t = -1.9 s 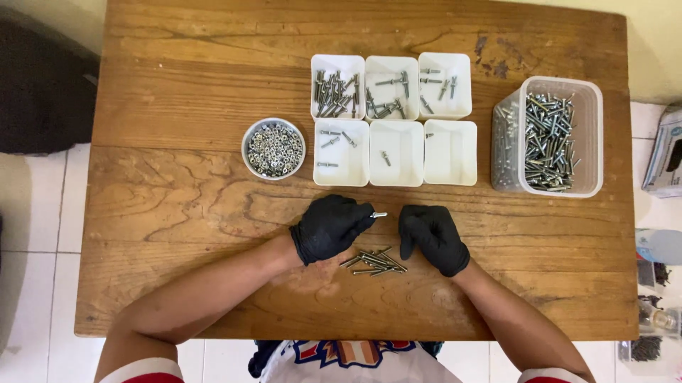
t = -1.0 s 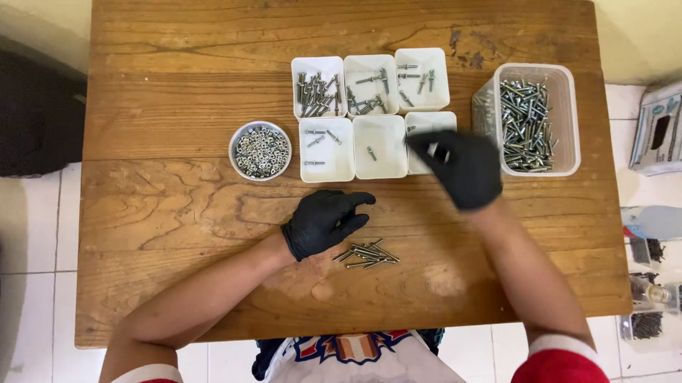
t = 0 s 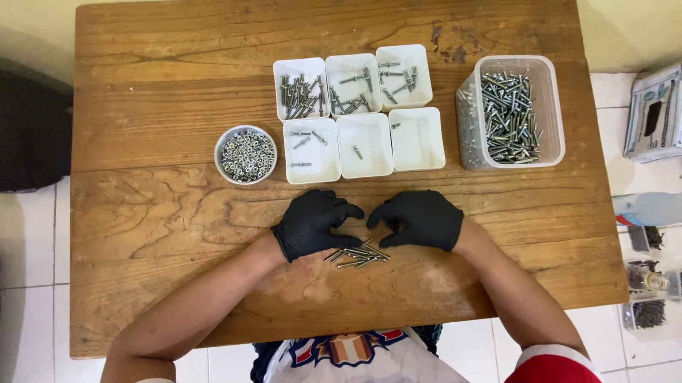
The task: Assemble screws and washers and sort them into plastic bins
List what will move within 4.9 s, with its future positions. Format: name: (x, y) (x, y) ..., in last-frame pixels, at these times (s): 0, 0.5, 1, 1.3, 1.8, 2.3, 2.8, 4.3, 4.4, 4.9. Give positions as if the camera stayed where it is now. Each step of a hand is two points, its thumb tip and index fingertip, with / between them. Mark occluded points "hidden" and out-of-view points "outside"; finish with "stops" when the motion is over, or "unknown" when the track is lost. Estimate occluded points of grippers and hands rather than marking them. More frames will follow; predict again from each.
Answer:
long silver screw: (375, 251) (360, 227) (364, 231) stops
left hand: (361, 241)/(358, 216) (363, 233)/(357, 208) (358, 230)/(354, 218) (358, 230)/(354, 223) (355, 232)/(352, 222) (355, 231)/(353, 223) (355, 227)/(351, 222) (358, 225)/(352, 219) (352, 223)/(347, 219) (365, 119)/(362, 113)
right hand: (377, 247)/(373, 225) (368, 238)/(368, 219) (372, 229)/(366, 211) (417, 98)/(406, 84) (405, 72)/(407, 67) (410, 77)/(405, 76) (419, 79)/(402, 80) (366, 216)/(360, 206) (370, 219)/(363, 213) (372, 205)/(366, 198)

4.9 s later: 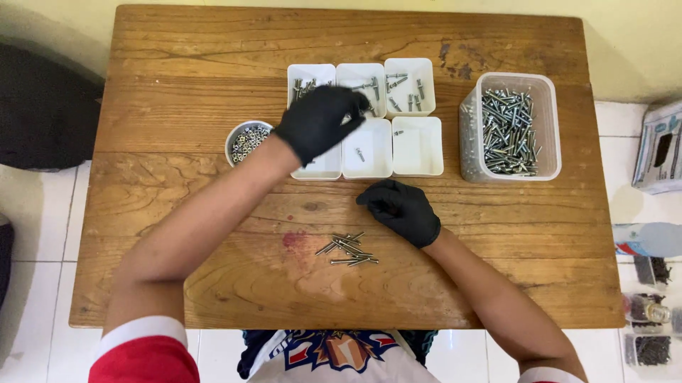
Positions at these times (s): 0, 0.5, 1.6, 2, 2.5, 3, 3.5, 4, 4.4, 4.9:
left hand: (363, 117)/(360, 112) (314, 97)/(322, 86) (340, 110)/(342, 99) (355, 201)/(355, 197) (357, 200)/(356, 195) (318, 97)/(310, 89) (350, 226)/(346, 214) (348, 218)/(348, 209) (348, 220)/(353, 206) (349, 222)/(358, 207)
right hand: (366, 202)/(360, 194) (368, 201)/(359, 195) (368, 204)/(361, 196) (363, 201)/(364, 191) (366, 200)/(365, 191) (365, 204)/(355, 192) (354, 213)/(351, 201) (246, 160)/(254, 156) (245, 153)/(251, 149) (342, 190)/(346, 181)

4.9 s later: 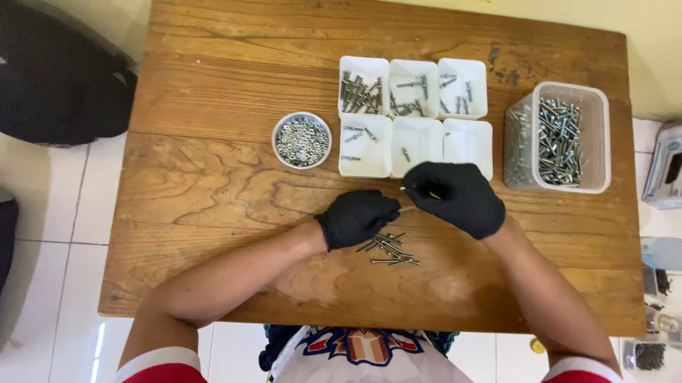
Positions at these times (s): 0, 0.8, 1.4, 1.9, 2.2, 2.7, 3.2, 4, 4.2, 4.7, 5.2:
long silver screw: (405, 209) (406, 211) (405, 213) (403, 213) (398, 212) (398, 223) (397, 219) (403, 213) stops
small silver nut: (403, 188) (419, 212) (421, 215) (418, 215) (416, 214) hidden hidden (421, 210) (420, 211) stops
left hand: (389, 221)/(400, 207) (392, 216)/(403, 208) (386, 216)/(399, 207) (388, 216)/(398, 204) (381, 222)/(392, 203) (385, 228)/(398, 221) (386, 225)/(396, 211) stops
right hand: (406, 191)/(412, 182) (419, 213)/(422, 208) (419, 216)/(421, 214) (419, 212)/(415, 207) (415, 212)/(412, 206) (415, 225)/(411, 221) (411, 222)/(408, 212) (423, 207)/(422, 200) (421, 208)/(418, 201) (420, 212)/(418, 206) (417, 214)/(415, 208)

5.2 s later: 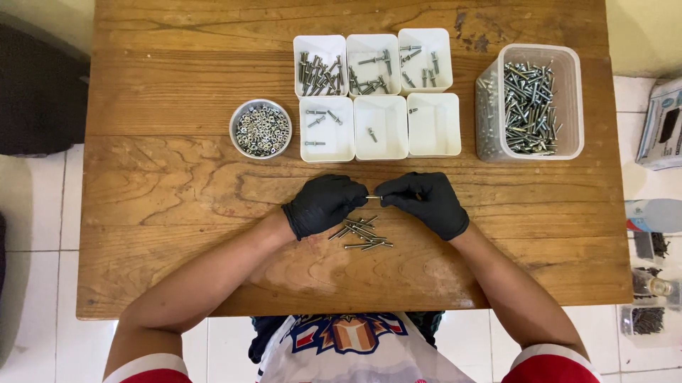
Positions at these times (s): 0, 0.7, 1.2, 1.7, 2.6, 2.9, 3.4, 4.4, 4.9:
left hand: (355, 206)/(365, 191) (359, 200)/(368, 197) (356, 200)/(368, 193) (358, 200)/(369, 192) (359, 204)/(371, 199) (357, 201)/(369, 197) (368, 207)/(372, 200) (370, 212)/(379, 195) (365, 212)/(370, 209)
right hand: (380, 198)/(377, 191) (376, 202)/(386, 187) (380, 201)/(382, 189) (381, 200)/(383, 188) (379, 199)/(384, 191) (381, 200)/(383, 194) (378, 212)/(381, 206) (379, 207)/(387, 197) (377, 211)/(381, 186)

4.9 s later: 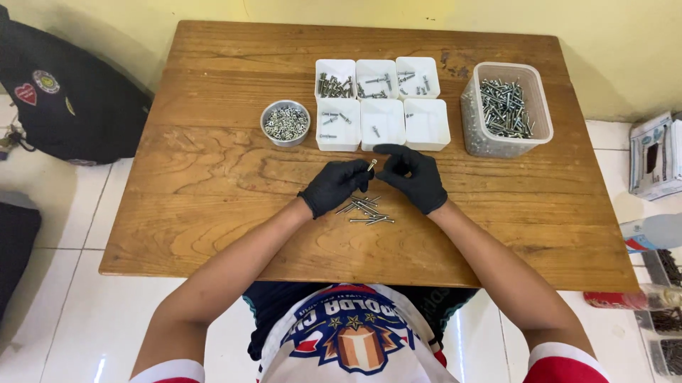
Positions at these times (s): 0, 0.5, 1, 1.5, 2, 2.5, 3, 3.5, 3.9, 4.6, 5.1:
right hand: (377, 174)/(380, 150) (377, 172)/(378, 146) (378, 172)/(375, 156) (376, 171)/(374, 151) (376, 170)/(376, 151) (375, 170)/(374, 153) (376, 168)/(378, 155) (378, 169)/(378, 150) (373, 168)/(377, 155) (381, 167)/(385, 171) (384, 162)/(388, 182)

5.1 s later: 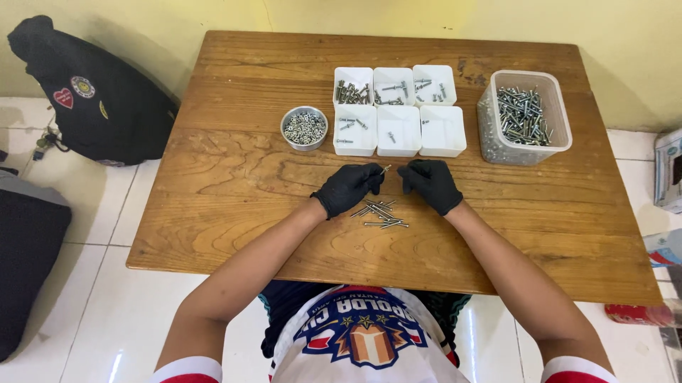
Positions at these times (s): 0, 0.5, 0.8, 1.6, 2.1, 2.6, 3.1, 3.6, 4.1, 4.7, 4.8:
right hand: (398, 167)/(402, 187) (399, 162)/(393, 165) (402, 163)/(401, 177) (397, 165)/(399, 180) (397, 165)/(398, 177) (401, 166)/(400, 179) (397, 164)/(395, 178) (396, 165)/(395, 178) (395, 165)/(392, 167) (395, 164)/(393, 176) (395, 166)/(397, 180)

